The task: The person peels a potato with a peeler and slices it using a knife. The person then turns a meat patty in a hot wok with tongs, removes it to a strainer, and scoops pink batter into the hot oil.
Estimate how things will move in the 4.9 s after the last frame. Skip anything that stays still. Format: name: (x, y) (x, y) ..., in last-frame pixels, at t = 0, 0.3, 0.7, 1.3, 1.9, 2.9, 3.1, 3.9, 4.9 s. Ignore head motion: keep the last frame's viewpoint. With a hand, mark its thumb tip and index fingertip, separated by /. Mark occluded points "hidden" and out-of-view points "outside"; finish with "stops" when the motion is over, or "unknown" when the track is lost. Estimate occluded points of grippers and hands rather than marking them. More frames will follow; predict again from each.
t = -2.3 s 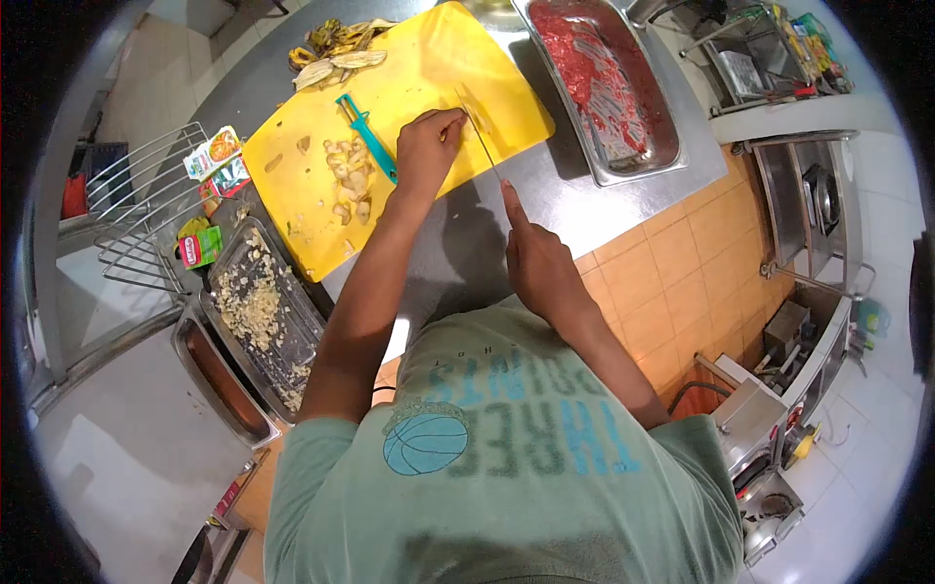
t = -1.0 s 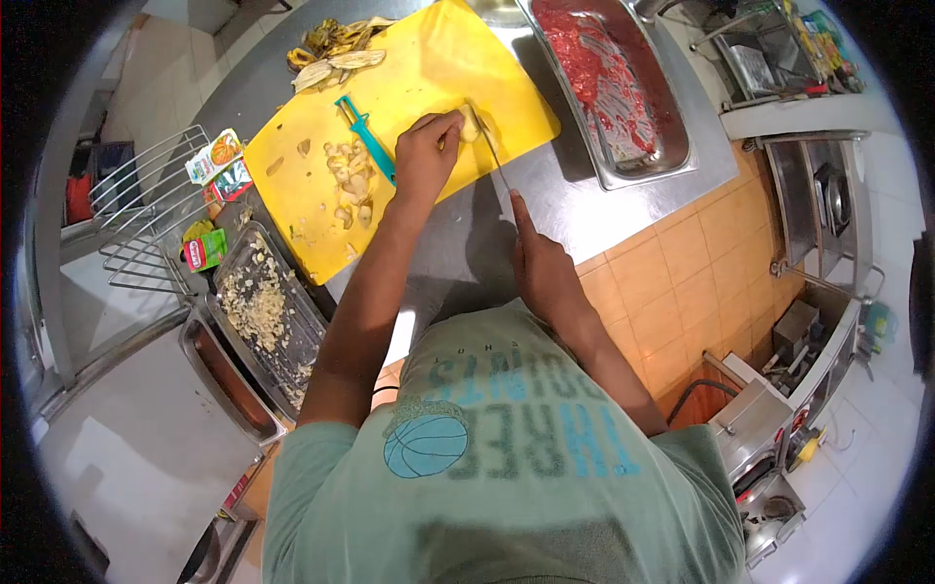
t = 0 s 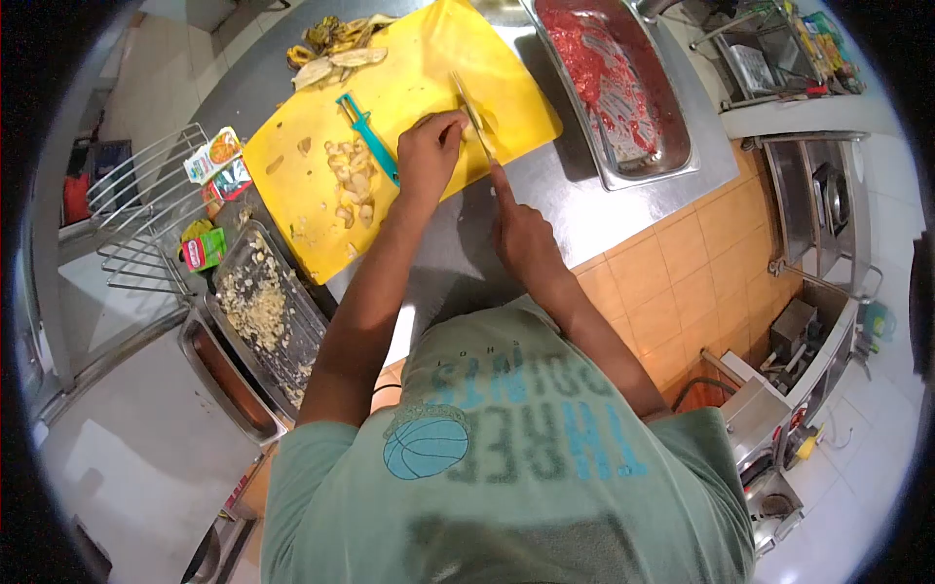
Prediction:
large steel knife: (485, 146) (492, 146) (505, 174) (545, 190) (589, 134) (627, 101) (616, 67) (586, 86) (597, 87)
potato slice: (473, 115) (478, 118) (486, 134) (504, 159) (548, 121) (463, 109) (543, 159) (542, 148) hidden
left hand: (456, 124)/(461, 116) (469, 135)/(465, 119) (468, 133)/(461, 116) (457, 145)/(476, 126) outside (463, 110)/(452, 87) (518, 154)/(521, 135) (522, 169)/(526, 156) outside
right hand: (505, 218)/(502, 167) (510, 218)/(507, 164) (527, 246)/(521, 192) (561, 235)/(532, 191) (620, 202)/(586, 155) (622, 184)/(625, 165) (566, 158)/(572, 136) (557, 168)/(571, 145) (649, 128)/(645, 100)

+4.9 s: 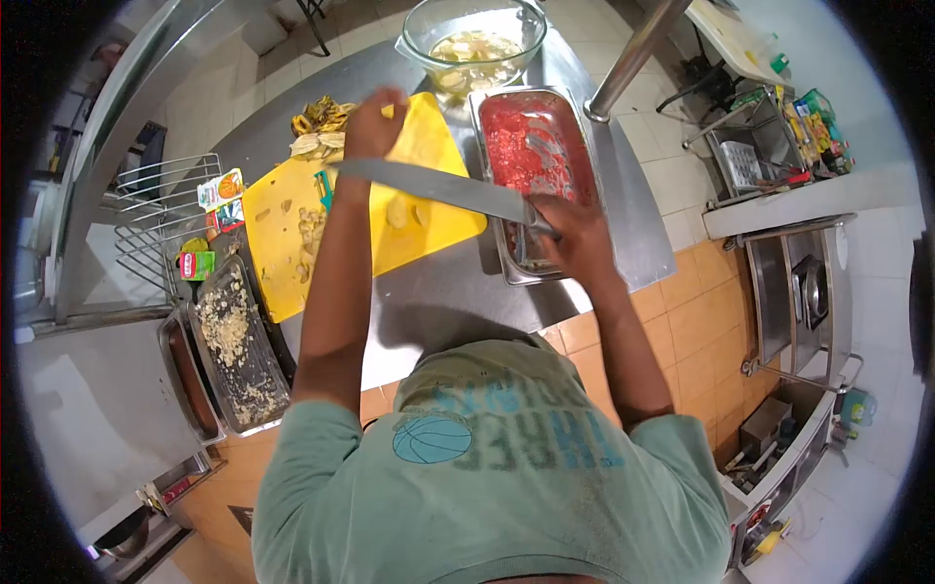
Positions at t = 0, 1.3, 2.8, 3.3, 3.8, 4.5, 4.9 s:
large steel knife: (467, 193) (541, 254) (462, 308) hidden hidden hidden hidden
left hand: (410, 99)/(404, 100) (405, 199)/(415, 174) (467, 441)/(470, 428) (577, 477)/(578, 465) (629, 551)/(630, 540) (709, 527)/(707, 522) (707, 520)/(706, 521)
right hand: (540, 227)/(531, 201) (563, 325)/(571, 306) (472, 420)/(484, 396) outside/(593, 583) outside outside outside

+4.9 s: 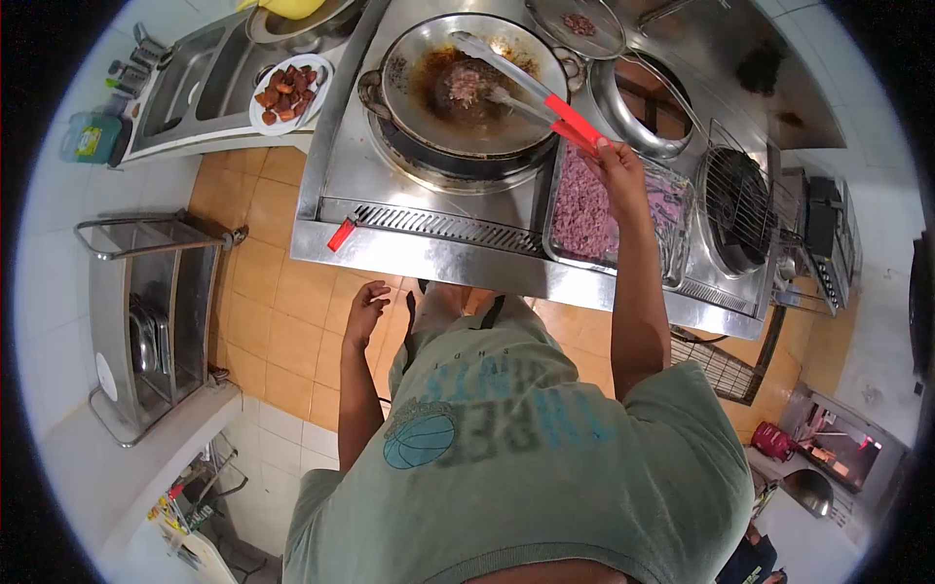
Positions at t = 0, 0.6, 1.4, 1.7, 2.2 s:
red-handled metal tongs: (538, 101) (529, 95) (526, 104) (510, 93) (527, 113)
meat patty: (467, 85) (466, 84) (453, 81) (431, 67) (467, 81)
left hand: (381, 304)/(383, 283) (376, 314)/(376, 295) (363, 320)/(364, 302) stops
right hand: (603, 139)/(595, 143) (593, 131)/(589, 137) (586, 142)/(579, 144) (571, 132)/(562, 134) (577, 157)/(565, 161)

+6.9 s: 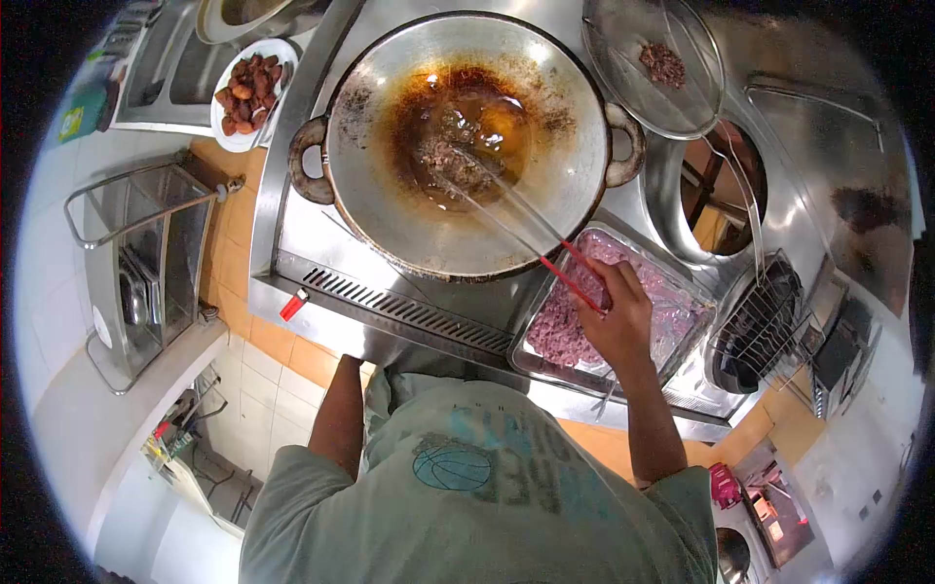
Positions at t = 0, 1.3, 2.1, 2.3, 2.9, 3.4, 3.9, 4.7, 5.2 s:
red-handled metal tongs: (526, 229) (497, 280) (482, 270) (469, 281) (543, 269) (742, 147) (629, 221) (515, 262) (537, 243)
meat patty: (443, 158) (440, 195) (427, 194) (409, 214) (474, 166) (532, 147) (532, 147) (426, 214) (452, 195)
right hand: (576, 299)/(591, 259) (528, 345)/(549, 318) (516, 333)/(538, 311) (518, 340)/(526, 323) (599, 340)/(590, 331) (745, 230)/(754, 218) (647, 309)/(681, 280) (569, 321)/(582, 302) (596, 315)/(596, 302)

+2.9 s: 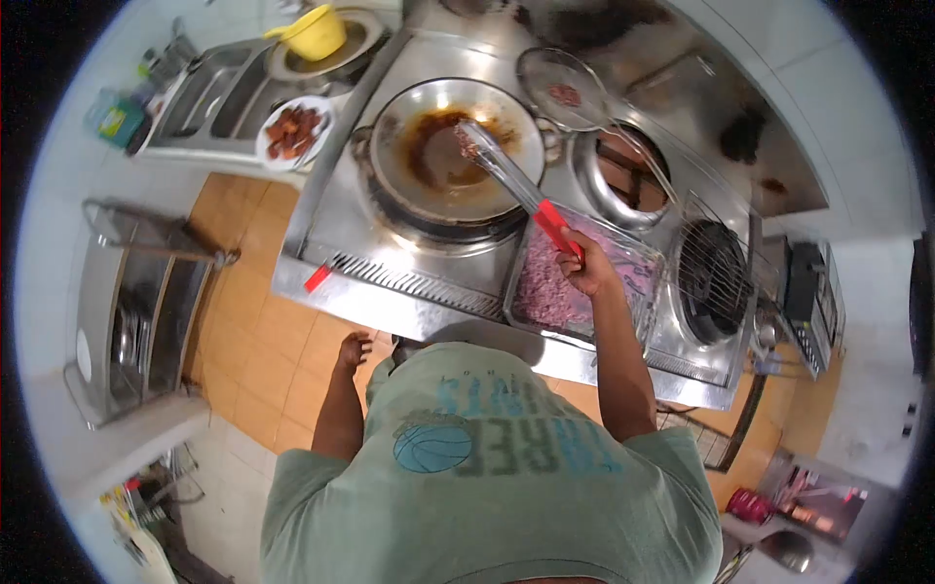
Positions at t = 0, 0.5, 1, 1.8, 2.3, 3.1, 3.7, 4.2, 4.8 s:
red-handled metal tongs: (519, 187) (608, 103) (559, 151) (500, 201) (511, 179) (538, 166) (501, 176) (481, 168) (496, 159)
meat patty: (469, 143) (499, 129) (499, 129) (442, 170) (460, 151) (450, 152) (437, 151) (433, 143) (444, 141)
left hand: (357, 332)/(368, 335) (362, 343)/(367, 347) (361, 347)/(366, 351) (365, 349)/(369, 349) (364, 348)/(368, 348) (366, 373)/(367, 371) (380, 409)/(387, 403) (344, 395)/(353, 393) (325, 386)/(334, 386)
right hand: (568, 225)/(561, 231) (627, 138)/(634, 139) (589, 194)/(602, 173) (545, 231)/(550, 224) (560, 212)/(559, 216) (583, 198)/(586, 205) (537, 191)/(533, 203) (517, 201)/(521, 210) (541, 190)/(552, 165)

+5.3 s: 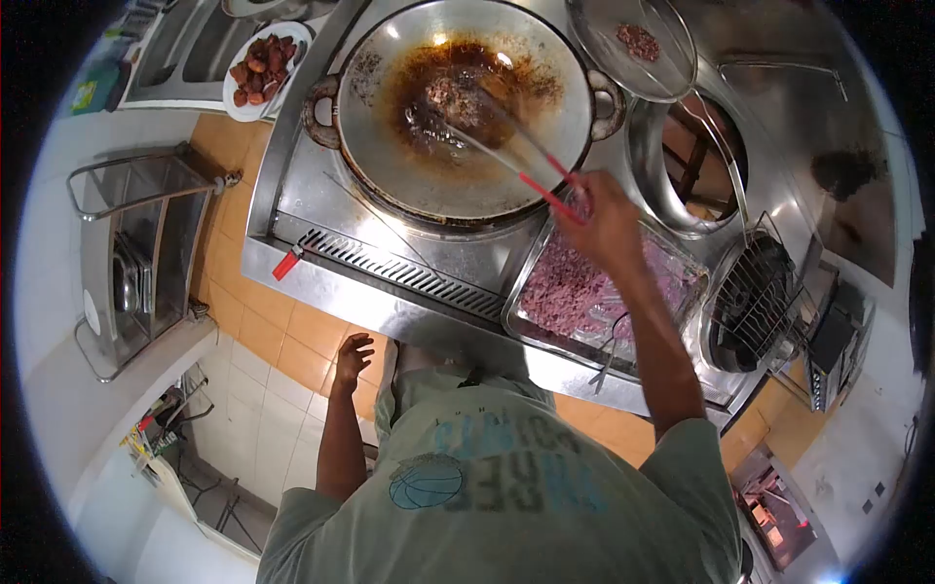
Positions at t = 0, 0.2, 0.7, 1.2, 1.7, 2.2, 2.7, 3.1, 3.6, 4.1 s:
red-handled metal tongs: (519, 155) (505, 193) (453, 214) (448, 214) (428, 195) (437, 227) (487, 207) (677, 79) (702, 64) (720, 59)
meat patty: (451, 98) (441, 124) (387, 164) (369, 158) (391, 137) (391, 168) (422, 118) (630, 25) (638, 10) (638, 10)
left hand: (358, 343)/(367, 335) (357, 342)/(363, 334) (332, 324)/(337, 315) (328, 324)/(335, 320) (333, 327)/(342, 323) (324, 323)/(331, 318) (328, 320)/(336, 315) (342, 335)/(352, 332) (349, 333)/(361, 334) (350, 324)/(359, 328)
right hand: (560, 207)/(581, 182) (542, 251)/(560, 225) (492, 280)/(510, 266) (491, 272)/(502, 264) (448, 258)/(478, 242) (457, 286)/(477, 278) (528, 267)/(523, 270) (682, 141)/(687, 146) (730, 143)/(722, 150) (772, 119)/(761, 128)

